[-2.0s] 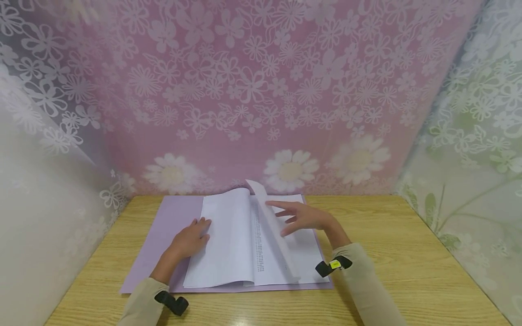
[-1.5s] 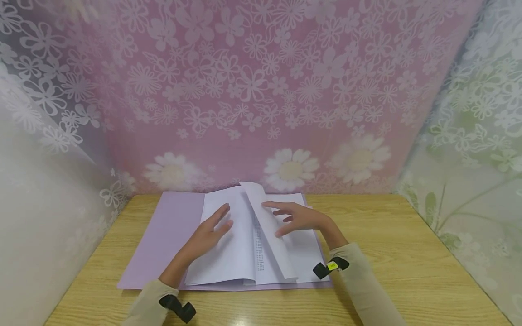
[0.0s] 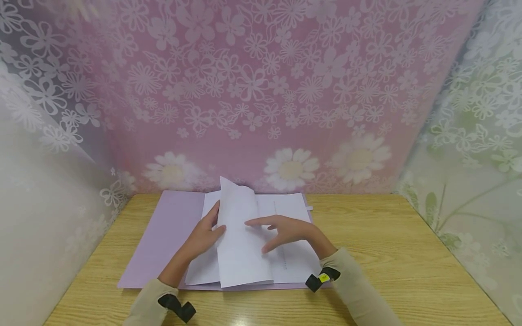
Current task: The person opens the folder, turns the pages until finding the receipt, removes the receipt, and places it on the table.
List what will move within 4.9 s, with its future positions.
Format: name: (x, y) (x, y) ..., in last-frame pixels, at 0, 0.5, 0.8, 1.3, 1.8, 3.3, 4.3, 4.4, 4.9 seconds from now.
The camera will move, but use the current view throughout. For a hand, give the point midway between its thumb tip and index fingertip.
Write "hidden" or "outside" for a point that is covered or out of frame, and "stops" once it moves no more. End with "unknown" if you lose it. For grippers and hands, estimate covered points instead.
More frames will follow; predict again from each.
white printed page: (242, 234) (233, 233) (229, 234) (226, 235) (225, 238) stops
left hand: (229, 211) (220, 212) (215, 214) (213, 218) (221, 224) (223, 229) stops
right hand: (259, 236) (258, 237) (258, 236) (261, 226) (277, 203) (309, 194) stops

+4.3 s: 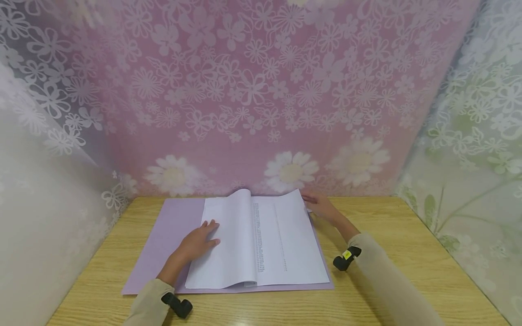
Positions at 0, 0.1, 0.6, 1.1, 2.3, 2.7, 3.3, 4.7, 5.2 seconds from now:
white printed page: (285, 238) (286, 238) (285, 239) (285, 239) (285, 237) (282, 235) (269, 233) (244, 232) (236, 231)
right hand: (308, 198) (308, 198) (307, 200) (307, 199) (305, 205) (301, 209) (283, 228) (266, 237) (264, 238)

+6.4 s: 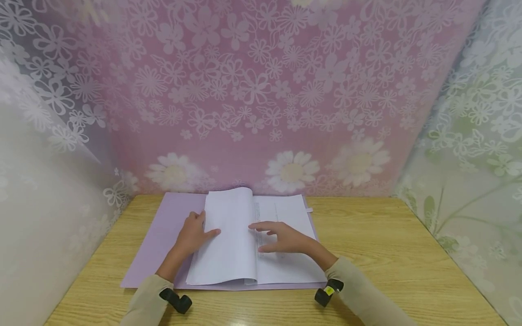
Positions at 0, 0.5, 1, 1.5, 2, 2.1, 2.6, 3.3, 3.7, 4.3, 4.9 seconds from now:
right hand: (259, 238) (259, 238) (261, 234) (283, 206) (302, 196) (303, 197) (306, 200) (306, 201) (306, 202) (308, 203) (306, 207)

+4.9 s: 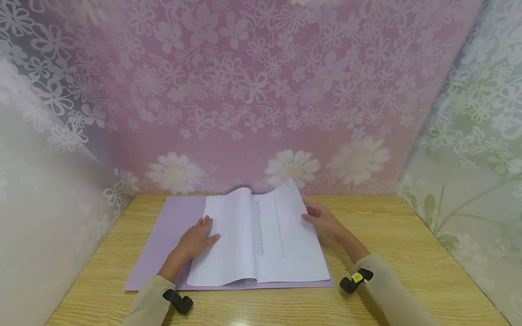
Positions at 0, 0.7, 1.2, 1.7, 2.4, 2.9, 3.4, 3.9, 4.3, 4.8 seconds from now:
white printed page: (286, 235) (283, 235) (276, 235) (274, 233) (267, 230) (258, 230) (252, 229) (244, 227) (238, 227) (232, 228)
right hand: (306, 206) (302, 214) (293, 217) (287, 220) (279, 223) (273, 225) (270, 226) unknown

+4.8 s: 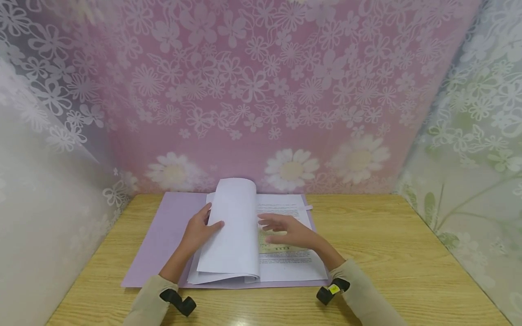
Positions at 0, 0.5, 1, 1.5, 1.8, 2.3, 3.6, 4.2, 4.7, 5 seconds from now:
white printed page: (232, 227) (231, 232) (229, 234) (226, 236) stops
left hand: (222, 212) (219, 217) (224, 218) (227, 225) (225, 227) unknown
right hand: (267, 227) (275, 222) (283, 219) (292, 215) (296, 215) (301, 221) (302, 228) stops

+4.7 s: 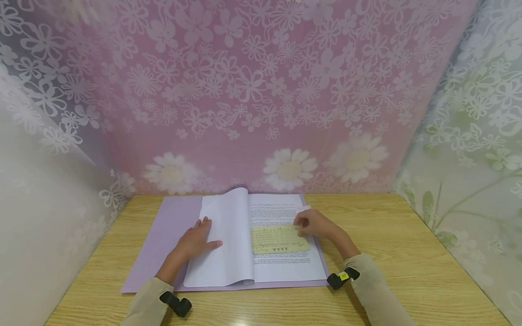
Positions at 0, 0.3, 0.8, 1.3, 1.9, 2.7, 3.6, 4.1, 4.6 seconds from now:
yellow paper receipt: (281, 239) (281, 239) (279, 238) (281, 234) (293, 216) (340, 208) (344, 215) stops
right hand: (302, 230) (302, 229) (301, 224) (303, 217) (319, 201) (363, 196) (363, 201) stops

